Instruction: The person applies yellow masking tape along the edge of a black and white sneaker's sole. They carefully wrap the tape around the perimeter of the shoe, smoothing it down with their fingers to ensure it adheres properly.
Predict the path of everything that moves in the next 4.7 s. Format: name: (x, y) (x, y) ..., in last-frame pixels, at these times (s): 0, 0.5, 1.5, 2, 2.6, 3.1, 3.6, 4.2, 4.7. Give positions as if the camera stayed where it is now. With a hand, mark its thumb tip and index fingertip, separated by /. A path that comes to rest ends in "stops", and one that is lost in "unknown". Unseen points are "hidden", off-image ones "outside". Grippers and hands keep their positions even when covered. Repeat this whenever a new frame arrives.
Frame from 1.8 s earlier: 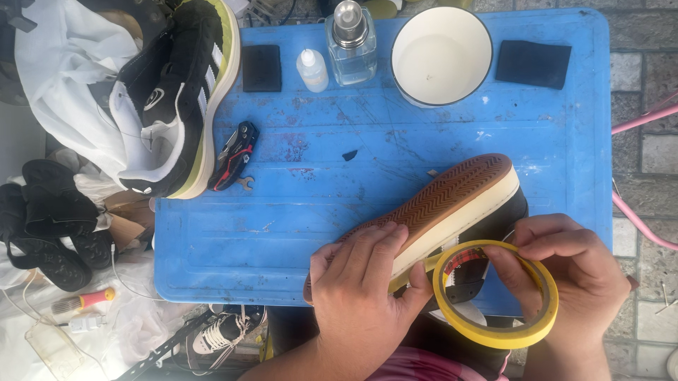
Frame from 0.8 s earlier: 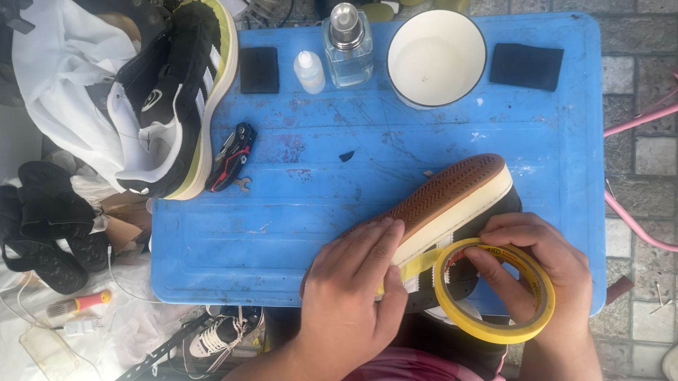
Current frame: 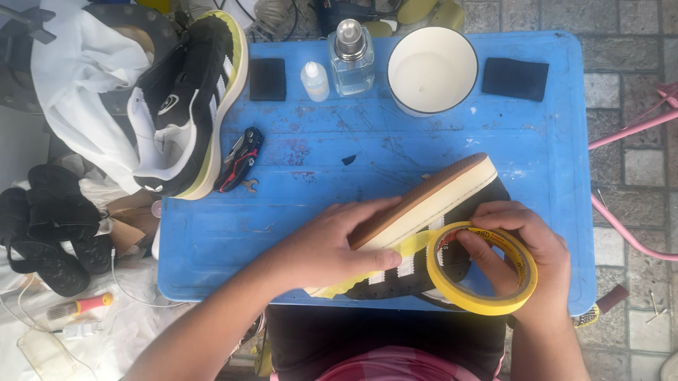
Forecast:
black and white sneaker with brown sole: (415, 233) (400, 222) stops
yellow masking tape roll: (482, 269) (451, 286) (469, 285) (473, 282) (471, 280) (471, 280) (473, 281) (472, 277) (474, 275)
left hand: (395, 263)/(396, 201) (373, 253)/(402, 186) (389, 252)/(386, 215) (390, 257)/(389, 219) (393, 260)/(391, 224) (390, 257)/(386, 218) (398, 253)/(390, 220) (401, 246)/(389, 219) (391, 252)/(387, 216)
right hand: (462, 238)/(479, 222) (440, 248)/(466, 240) (464, 248)/(480, 238) (462, 245)/(480, 237) (466, 244)/(481, 240) (468, 242)/(485, 243) (470, 245)/(483, 245) (471, 241)/(486, 243) (469, 238)/(484, 239)

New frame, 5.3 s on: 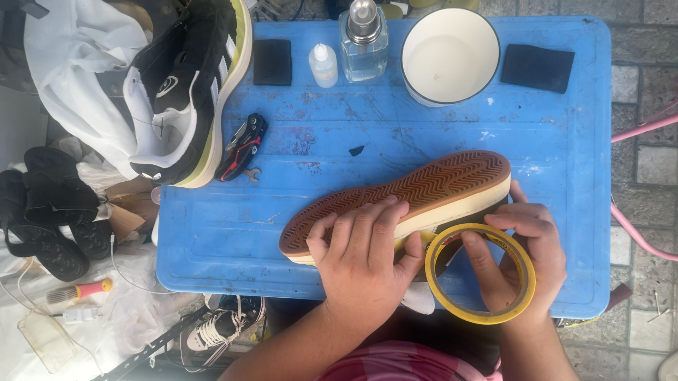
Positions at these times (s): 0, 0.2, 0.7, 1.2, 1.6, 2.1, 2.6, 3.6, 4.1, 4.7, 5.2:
yellow masking tape roll: (480, 273) (478, 275) (487, 270) (481, 277) (488, 278) (505, 272) (508, 273) (510, 273) (509, 266) (512, 259) (520, 253)
left hand: (411, 229)/(398, 203) (411, 231)/(398, 205) (407, 233)/(395, 208) (414, 237)/(397, 208) (415, 233)/(397, 207) (421, 233)/(398, 209) (426, 229)/(399, 209) (428, 253)/(397, 204) (431, 238)/(399, 206) (442, 230)/(409, 207) (438, 225)/(413, 202)
right hand: (464, 230)/(493, 220) (456, 233)/(484, 226) (476, 234)/(498, 225) (475, 235)/(501, 237) (486, 243)/(507, 237) (504, 235)/(527, 234) (508, 236)/(532, 235) (511, 233)/(537, 236) (510, 229)/(536, 232) (515, 222)/(543, 227) (523, 217)/(551, 221)

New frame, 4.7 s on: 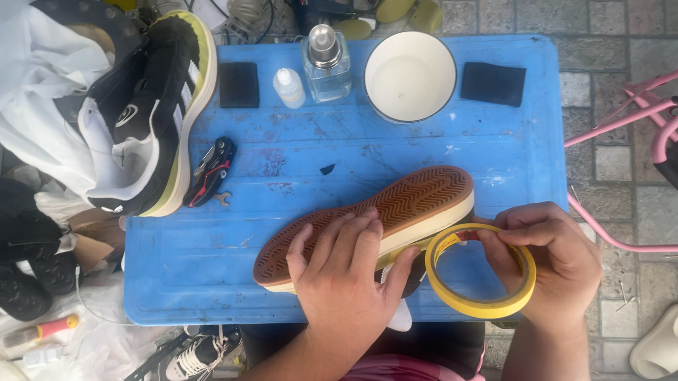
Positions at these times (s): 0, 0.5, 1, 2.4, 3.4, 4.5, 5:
black and white sneaker with brown sole: (383, 233) (388, 230) (382, 248) (376, 232) stops
yellow masking tape roll: (480, 271) (487, 264) (491, 271) stops
left hand: (411, 247)/(377, 227) (407, 243)/(381, 221) (415, 252)/(402, 214) (406, 241)/(403, 202) (417, 238)/(400, 204) (423, 232)/(399, 203) (430, 234)/(418, 198)
right hand: (481, 234)/(506, 239) (488, 228)/(514, 232) (485, 231)/(501, 221) (480, 238)/(500, 234) (489, 233)/(510, 235) (475, 231)/(515, 205) (482, 227)/(502, 222)

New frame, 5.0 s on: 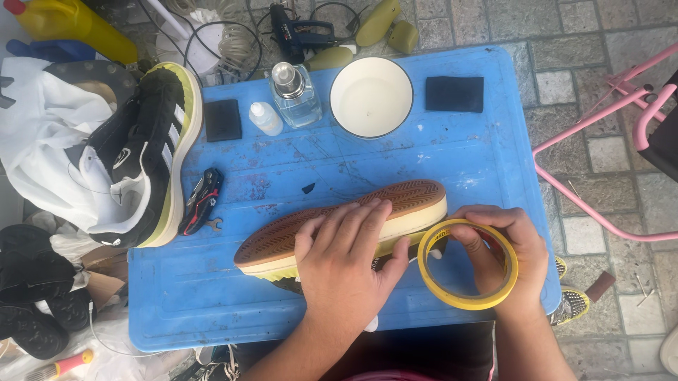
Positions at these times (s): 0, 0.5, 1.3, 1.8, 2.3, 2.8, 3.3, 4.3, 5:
yellow masking tape roll: (467, 265) (469, 259) (476, 252) (478, 254) (482, 258) (484, 254) (485, 249) (489, 240) (489, 235)
left hand: (399, 236)/(383, 204) (402, 231)/(384, 203) (398, 230)/(381, 199) (389, 234)/(382, 202) (409, 235)/(403, 200) (413, 235)/(406, 203) (420, 231)/(406, 203) (405, 240)/(409, 197) (422, 231)/(409, 200)
right hand: (455, 226)/(473, 219) (458, 224)/(475, 219) (462, 224)/(478, 223) (462, 226)/(476, 224) (466, 227)/(481, 224) (468, 225)/(482, 223) (468, 224)/(481, 222) (471, 217)/(484, 218) (474, 213)/(487, 214)

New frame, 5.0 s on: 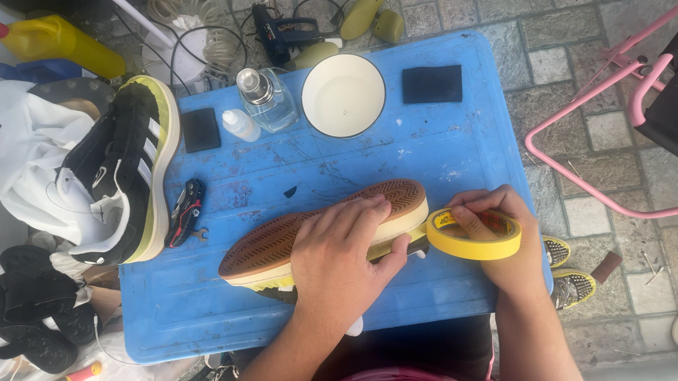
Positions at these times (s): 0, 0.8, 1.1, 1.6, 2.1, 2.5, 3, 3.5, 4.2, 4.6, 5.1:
black and white sneaker with brown sole: (333, 246) (333, 246) (333, 252) (331, 262) (333, 351) outside outside outside outside stops
yellow masking tape roll: (474, 233) (474, 224) (473, 220) (470, 218) (490, 284) (470, 347) (449, 333) (457, 346) (450, 315) (449, 318) (445, 309)
left hand: (399, 234)/(382, 204) (407, 229)/(384, 205) (417, 226)/(394, 199) (409, 236)/(390, 182) (407, 354)/(419, 267) outside/(387, 348) outside/(378, 336) outside/(380, 332) outside/(380, 333) outside/(375, 331) outside/(376, 341)
right hand: (458, 211)/(471, 211) (458, 209)/(468, 209) (462, 207)/(468, 210) (456, 217)/(462, 209) (467, 259)/(445, 247) (458, 314)/(429, 311) (440, 304)/(420, 312) (442, 306)/(430, 304) (436, 283)/(423, 288) (438, 287)/(422, 297) (431, 280)/(419, 297)

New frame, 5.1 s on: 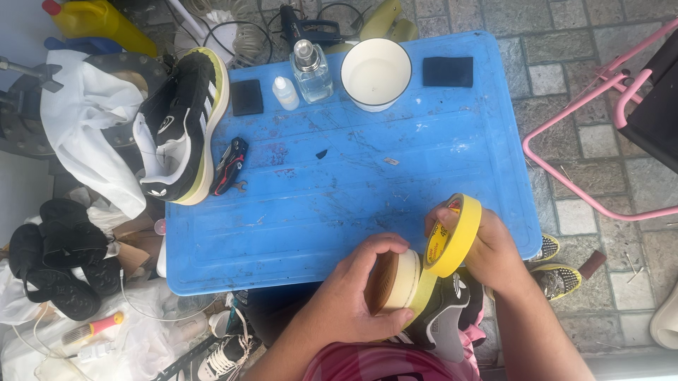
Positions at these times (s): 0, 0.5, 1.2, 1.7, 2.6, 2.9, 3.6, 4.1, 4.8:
black and white sneaker with brown sole: (416, 305) (419, 305) (416, 308) (414, 310) (409, 313) (406, 314) (360, 315) (293, 250) (351, 240)
yellow masking tape roll: (453, 236) (450, 234) (446, 235) (441, 237) (430, 238) (429, 237) (400, 245) (283, 153) (252, 260)
left hand: (409, 314)/(400, 248) (409, 320)/(402, 252) (406, 328)/(405, 259) (402, 331)/(403, 263) (389, 331)/(412, 285) (387, 327)/(403, 292) (326, 321)/(341, 254) (195, 246)/(237, 172) (260, 234)/(274, 216)
right hand: (443, 211)/(431, 230) (441, 211)/(429, 229) (435, 211)/(426, 229) (430, 214)/(423, 231) (423, 222)/(418, 237) (421, 222)/(415, 234) (403, 249)/(378, 245) (326, 184)/(309, 178) (277, 269)/(273, 244)

